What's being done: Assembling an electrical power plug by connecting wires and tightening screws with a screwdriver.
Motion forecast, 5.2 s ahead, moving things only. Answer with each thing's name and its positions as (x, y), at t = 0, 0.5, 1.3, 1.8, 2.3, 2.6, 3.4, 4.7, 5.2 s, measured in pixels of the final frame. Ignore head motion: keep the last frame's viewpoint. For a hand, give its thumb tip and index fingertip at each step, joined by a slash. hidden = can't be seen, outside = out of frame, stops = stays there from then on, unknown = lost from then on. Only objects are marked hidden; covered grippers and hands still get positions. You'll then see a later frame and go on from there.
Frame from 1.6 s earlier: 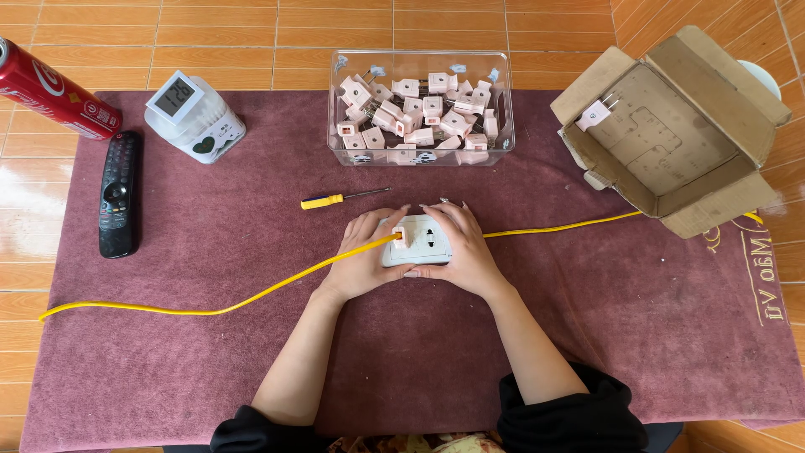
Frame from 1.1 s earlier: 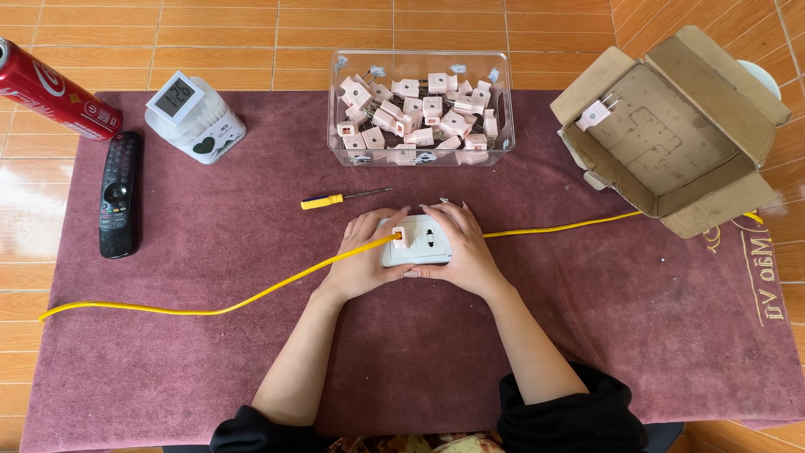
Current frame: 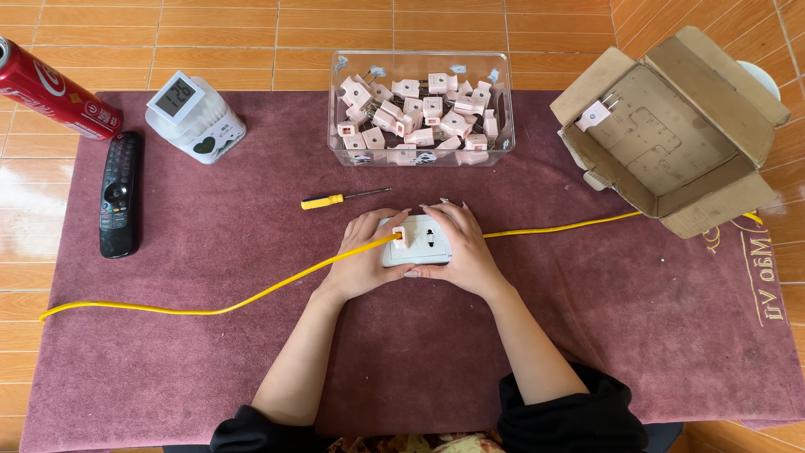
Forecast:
white socket box: (419, 239) (419, 239) (419, 239) (419, 239) (419, 239) (419, 239) (419, 239) (520, 201) (520, 201)
long yellow plug cable: (226, 311) (226, 311) (226, 311) (226, 311) (226, 311) (226, 311) (227, 310) (224, 274) (226, 273)
left hand: (412, 272)/(406, 213) (412, 272)/(406, 213) (414, 269)/(383, 193) (414, 269)/(385, 192) (414, 271)/(383, 194) (411, 270)/(389, 197) (413, 272)/(405, 213) (400, 235)/(355, 194) (410, 239)/(386, 193)
right hand: (410, 278)/(423, 209) (410, 278)/(422, 209) (410, 274)/(451, 186) (411, 275)/(454, 186) (412, 275)/(458, 188) (410, 275)/(445, 187) (411, 280)/(426, 204) (454, 217)/(497, 175) (442, 225)/(470, 181)

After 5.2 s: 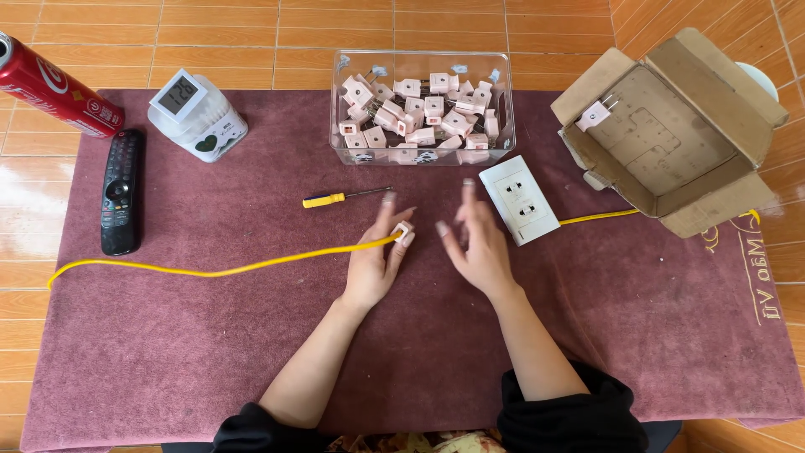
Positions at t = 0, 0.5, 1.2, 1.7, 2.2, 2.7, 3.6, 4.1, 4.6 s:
pink plug housing: (404, 234) (426, 253) (445, 224) (438, 219) (431, 207) (439, 212) (439, 219) stops
long yellow plug cable: (226, 272) (234, 268) (239, 261) stops
yellow-handled screwdriver: (343, 196) (343, 196) (351, 199) (381, 213) (369, 209) (388, 231) (380, 228) (377, 232) (377, 234)
left hand: (410, 239)/(387, 192) (433, 266)/(429, 214) (337, 219)/(339, 198) (376, 224)/(376, 206) (357, 214)/(365, 201) (388, 236)/(390, 228) (377, 235)/(382, 226) (372, 224)/(378, 225) (364, 220)/(374, 231)
right hand: (441, 224)/(470, 180) (432, 233)/(422, 249) (446, 216)/(458, 200) (447, 213)/(440, 193) (436, 196)/(435, 188) (450, 204)/(439, 188) (440, 222)/(443, 199) (436, 224)/(439, 199) (430, 226)/(434, 202)

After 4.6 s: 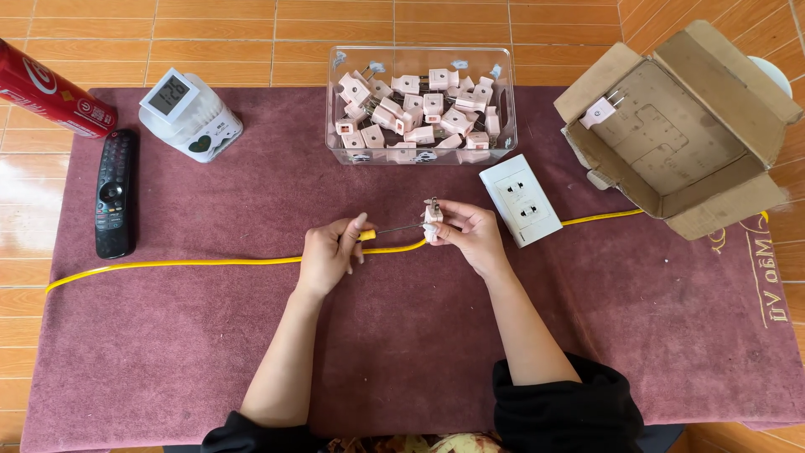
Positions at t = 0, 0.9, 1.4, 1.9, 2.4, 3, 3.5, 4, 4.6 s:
left hand: (361, 220)/(371, 231) (360, 220)/(372, 219) (380, 240)/(379, 212) (376, 237)/(375, 208) (375, 238)/(375, 208) (361, 221)/(374, 216) (363, 222)/(371, 213) (372, 235)/(375, 214) (378, 240)/(375, 206)

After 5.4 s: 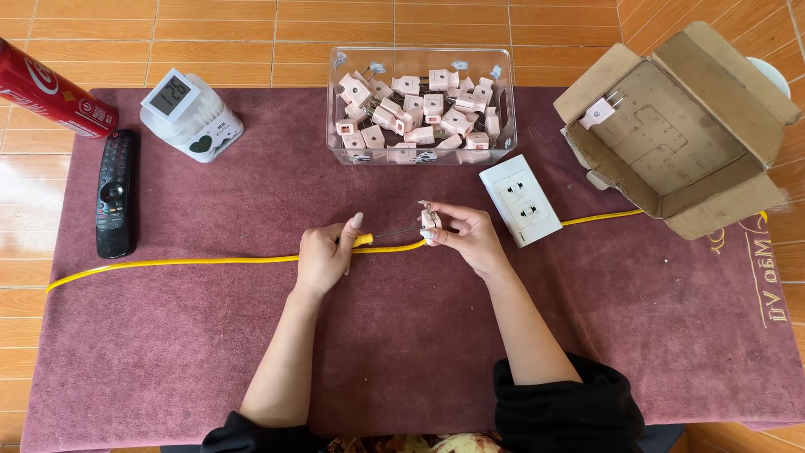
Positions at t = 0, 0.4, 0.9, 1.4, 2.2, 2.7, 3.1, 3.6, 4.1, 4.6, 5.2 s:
pink plug housing: (430, 224) (434, 220) (436, 219) (447, 214) (473, 211) (479, 214) (448, 222) (448, 222) (448, 222) hidden hidden
long yellow plug cable: (237, 260) (236, 262) (235, 263) (239, 267) (242, 267) (242, 269) (240, 266) (242, 263) (240, 266) (237, 269) (235, 277)
yellow-handled screwdriver: (372, 238) (375, 230) (377, 231) (382, 226) (381, 230) (352, 217) (334, 216) (366, 225) (382, 230) (370, 226) (361, 227)
left hand: (355, 221)/(360, 241) (372, 237)/(378, 226) (378, 241)/(369, 233) (383, 239)/(376, 227) (381, 241)/(376, 228) (360, 225)/(353, 209) (344, 224)/(337, 207) (370, 234)/(369, 215) (378, 237)/(381, 221) (364, 232)/(368, 224) (361, 236)/(366, 224)
right hand: (425, 235)/(428, 205) (429, 231)/(434, 206) (429, 224)/(433, 203) (440, 209)/(441, 198) (451, 200)/(465, 183) (466, 194)/(474, 175) (457, 203)/(461, 193) (461, 201)/(447, 203) (449, 206)/(445, 201) (447, 206)/(440, 207) (428, 229)/(426, 220)

